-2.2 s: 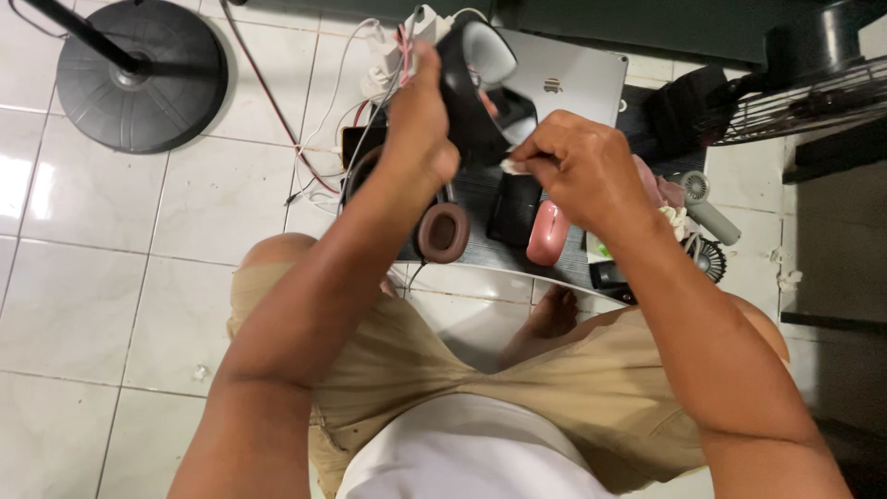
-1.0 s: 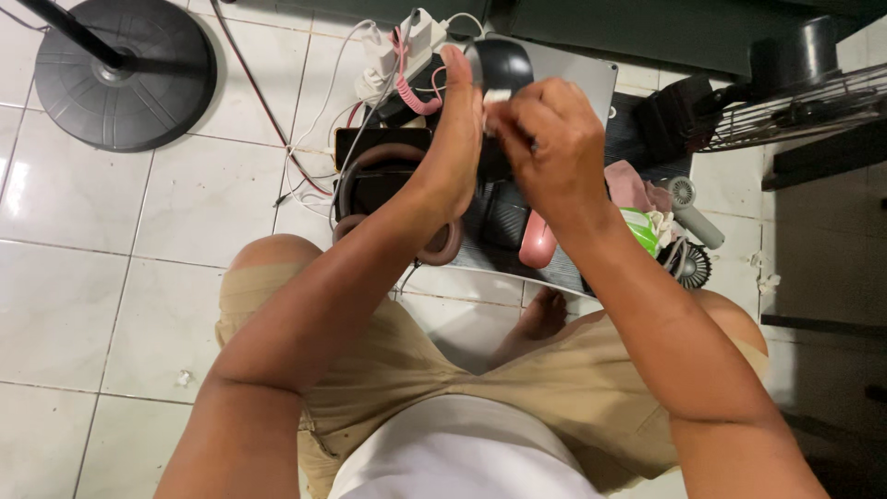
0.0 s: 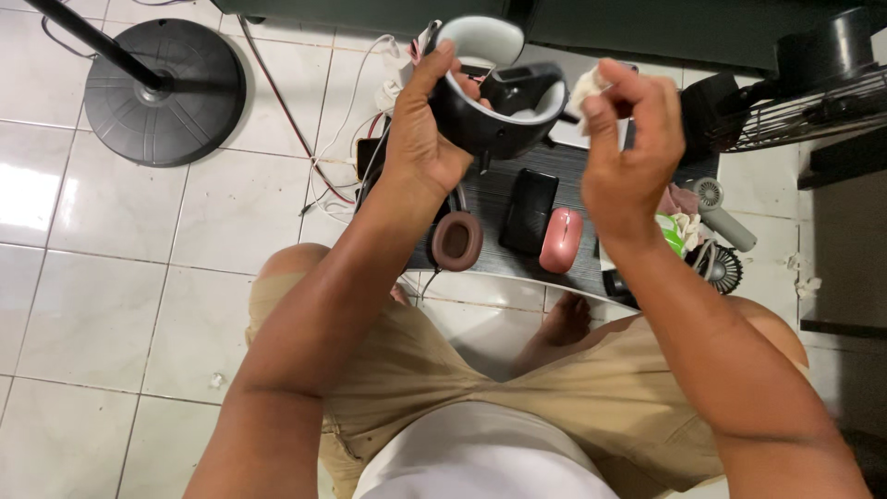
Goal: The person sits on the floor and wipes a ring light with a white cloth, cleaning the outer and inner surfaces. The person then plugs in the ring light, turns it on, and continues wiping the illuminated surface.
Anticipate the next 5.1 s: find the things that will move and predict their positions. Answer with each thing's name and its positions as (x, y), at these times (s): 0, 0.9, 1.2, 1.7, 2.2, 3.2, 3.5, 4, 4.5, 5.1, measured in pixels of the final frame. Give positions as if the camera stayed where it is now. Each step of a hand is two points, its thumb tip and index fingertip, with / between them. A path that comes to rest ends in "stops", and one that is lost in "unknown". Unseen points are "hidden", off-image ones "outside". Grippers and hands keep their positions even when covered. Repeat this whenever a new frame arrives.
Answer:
black and white G-shaped ring light: (496, 91) (529, 80) (525, 91) (521, 79) (558, 103) (540, 106) (505, 87) (513, 91) (561, 98) (587, 144)
small crumpled white cloth: (588, 91) (520, 137) (577, 91) (659, 57) (634, 71) (543, 120) (611, 89) (606, 105) (613, 94) (621, 79)
left hand: (444, 47)/(452, 58) (480, 110)/(496, 115) (485, 116)/(496, 118) (476, 95)/(480, 95) (509, 94)/(502, 66) (509, 84)/(487, 40) (465, 70)/(458, 53) (478, 76)/(465, 54) (512, 144)/(496, 66) (553, 185)/(593, 201)
right hand: (591, 99)/(600, 85) (538, 142)/(526, 141) (574, 102)/(579, 104) (663, 62)/(673, 56) (642, 64)/(647, 60) (567, 119)/(563, 116) (620, 89)/(623, 91) (616, 88)/(601, 89) (609, 80)/(594, 73) (625, 72)/(601, 69)

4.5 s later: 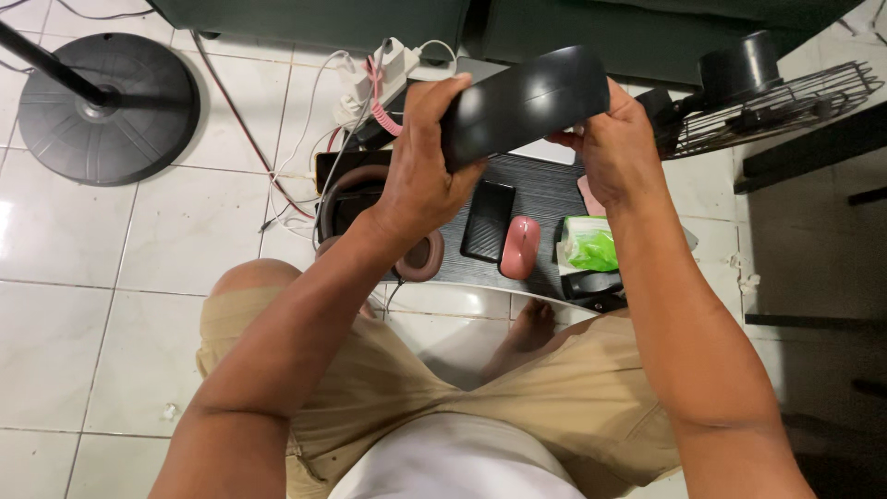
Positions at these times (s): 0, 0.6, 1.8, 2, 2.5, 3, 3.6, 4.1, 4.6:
black and white G-shaped ring light: (524, 105) (550, 148) (519, 119) (562, 149) (573, 182) (538, 124) (540, 111) (553, 100) (532, 109)
small crumpled white cloth: (573, 102) (579, 87) (555, 127) (590, 119) (613, 111) (599, 89) (539, 121) (517, 124) (529, 124)
left hand: (479, 150)/(460, 74) (520, 188)/(557, 202) (529, 212)/(556, 171) (509, 155)/(434, 74) (518, 181)/(521, 154) (501, 153)/(478, 115) (506, 149)/(483, 109) stops
right hand: (568, 88)/(554, 82) (583, 81)/(561, 78) (564, 102)/(543, 114) (602, 109)/(571, 121) (626, 83)/(595, 110) (608, 101)/(619, 77) (542, 130)/(551, 119) (536, 135)/(538, 129) (534, 134)/(543, 129)

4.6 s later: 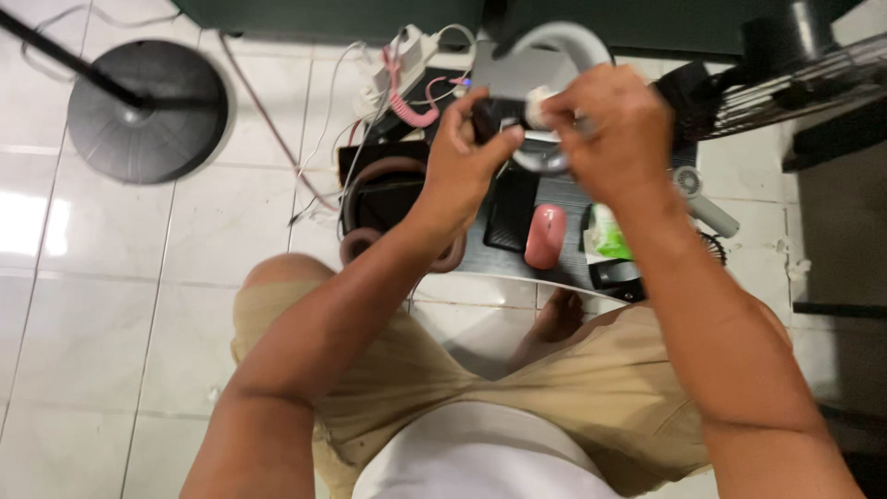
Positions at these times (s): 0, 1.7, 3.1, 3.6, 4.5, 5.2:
black and white G-shaped ring light: (543, 91) (521, 85) (577, 65) (582, 67) (583, 69) (524, 5)
small crumpled white cloth: (539, 107) (579, 77) hidden hidden hidden hidden
gray USB charging cable: (415, 283) (415, 283) (419, 256) (421, 255) hidden (346, 202)
right hand: (545, 117)/(553, 111) (610, 53)/(561, 64) (690, 24)/(646, 34) (679, 23)/(644, 48) (696, 19)/(656, 34) (595, 15)/(569, 47)

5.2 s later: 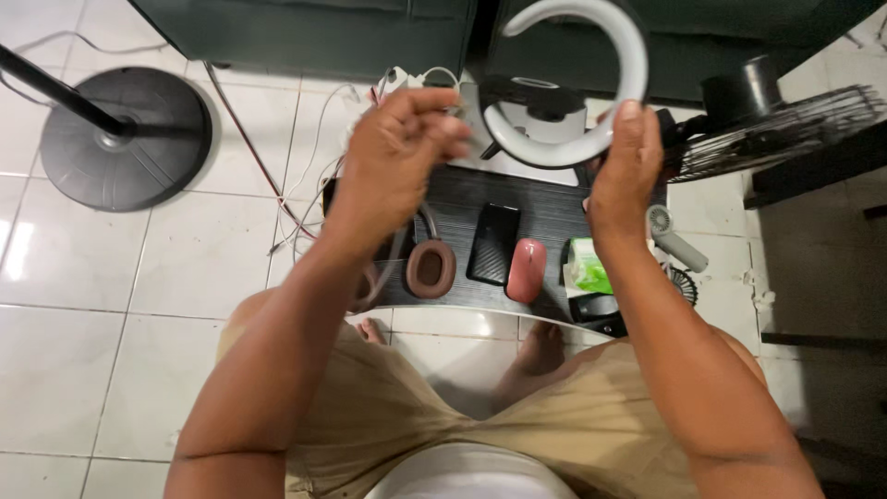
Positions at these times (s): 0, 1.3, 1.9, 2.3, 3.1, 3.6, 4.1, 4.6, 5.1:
black and white G-shaped ring light: (568, 89) (574, 193) (586, 173) (583, 171) (575, 176) (596, 186) (597, 164) (543, 94) (557, 100)
small crumpled white cloth: hidden hidden hidden hidden hidden hidden (608, 158) (613, 158) (591, 169)
gray USB charging cable: (392, 256) (427, 260) (419, 257) (426, 257) (428, 259) (489, 227) stops
left hand: (451, 126)/(455, 109) (520, 176)/(516, 175) (523, 159)/(533, 151) (519, 162)/(522, 161) (514, 171)/(519, 168) (517, 152)/(513, 142) (519, 178)/(530, 141) (516, 170)/(485, 110) (514, 183)/(531, 145)
right hand: (635, 108)/(605, 128) (567, 148)/(552, 167) (577, 125)/(548, 156) (565, 121)/(541, 148) (551, 124)/(538, 144) (568, 143)/(542, 172) (609, 107)/(580, 140) (618, 105)/(587, 143) (589, 116)/(556, 144)

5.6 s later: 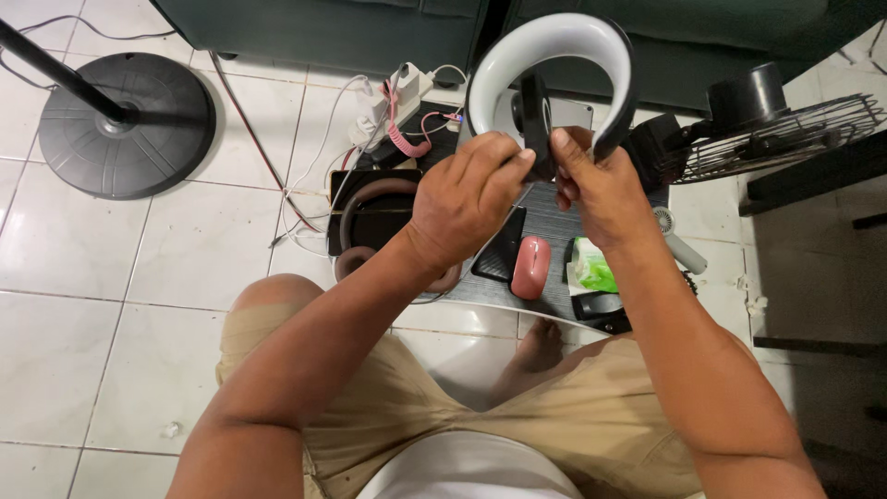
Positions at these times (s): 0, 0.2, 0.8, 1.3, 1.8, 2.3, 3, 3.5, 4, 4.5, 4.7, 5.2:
black and white G-shaped ring light: (552, 97) (556, 92) (555, 107) (517, 103) (503, 99) (503, 99) (513, 104) stops
small crumpled white cloth: hidden hidden hidden (603, 154) (590, 169) (588, 171) hidden hidden hidden hidden hidden (593, 154)
left hand: (518, 182)/(529, 148) (521, 183)/(539, 161) (520, 169)/(442, 81) (492, 140)/(471, 118) (477, 132)/(459, 118) (478, 133)/(459, 118) (487, 140)/(467, 119) (491, 143)/(468, 120) (495, 143)/(473, 122) (492, 138)/(470, 117) (492, 137)/(471, 117) (476, 124)/(457, 90)
right hand: (563, 135)/(547, 153) (577, 146)/(541, 143) (584, 152)/(543, 145) (612, 116)/(566, 126) (580, 143)/(559, 138) (577, 144)/(559, 140) (577, 138)/(558, 137) (583, 139)/(562, 133) (577, 137)/(562, 133) (575, 138)/(554, 132) (576, 135)/(557, 131) (555, 159)/(551, 137)

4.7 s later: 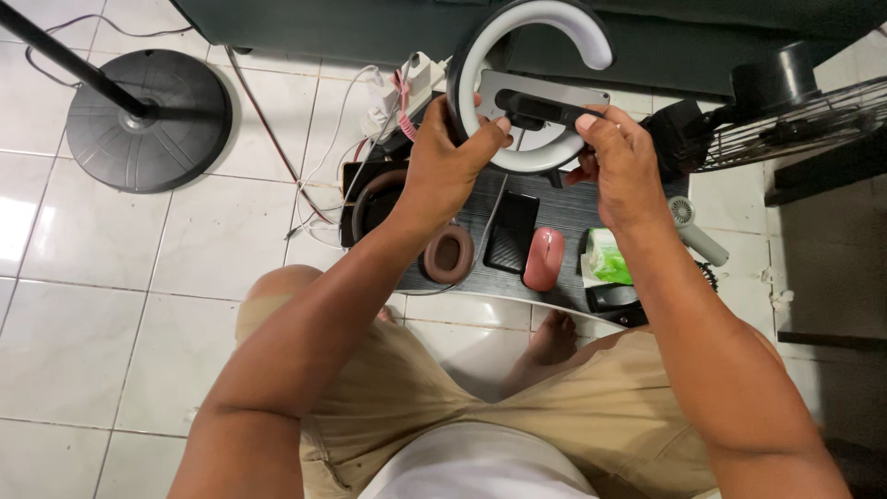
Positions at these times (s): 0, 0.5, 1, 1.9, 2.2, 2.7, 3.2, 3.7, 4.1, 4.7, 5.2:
black and white G-shaped ring light: (529, 89) (529, 92) (523, 93) (431, 113) (432, 116) (460, 134) (460, 132) (410, 110) (434, 120) (461, 134) (461, 137)
small crumpled white cloth: hidden (604, 139) (593, 163) (587, 156) (573, 162) (541, 186) (542, 183) (592, 171) (546, 186) (535, 188) (529, 188)
gray USB charging cable: (491, 215) (491, 215) (491, 215) (491, 215) (499, 238) (486, 260) (478, 262) (473, 250) (472, 254) (467, 263) (466, 267)
left hand: (501, 124)/(480, 105) (485, 111)/(467, 78) (460, 100)/(438, 93) (460, 100)/(461, 104) (475, 109)/(472, 115) (506, 144)/(489, 143) (503, 151)/(488, 143) (470, 118)/(457, 103) (464, 108)/(476, 123) (484, 117)/(488, 153) (489, 124)/(491, 150)
right hand: (587, 119)/(568, 117) (564, 145)/(562, 123) (532, 160)/(581, 122) (551, 136)/(538, 134) (526, 154)/(519, 172) (499, 188)/(511, 204) (494, 184)/(512, 209) (526, 168)/(534, 192) (496, 180)/(504, 200) (487, 181)/(491, 202) (482, 182)/(491, 211)

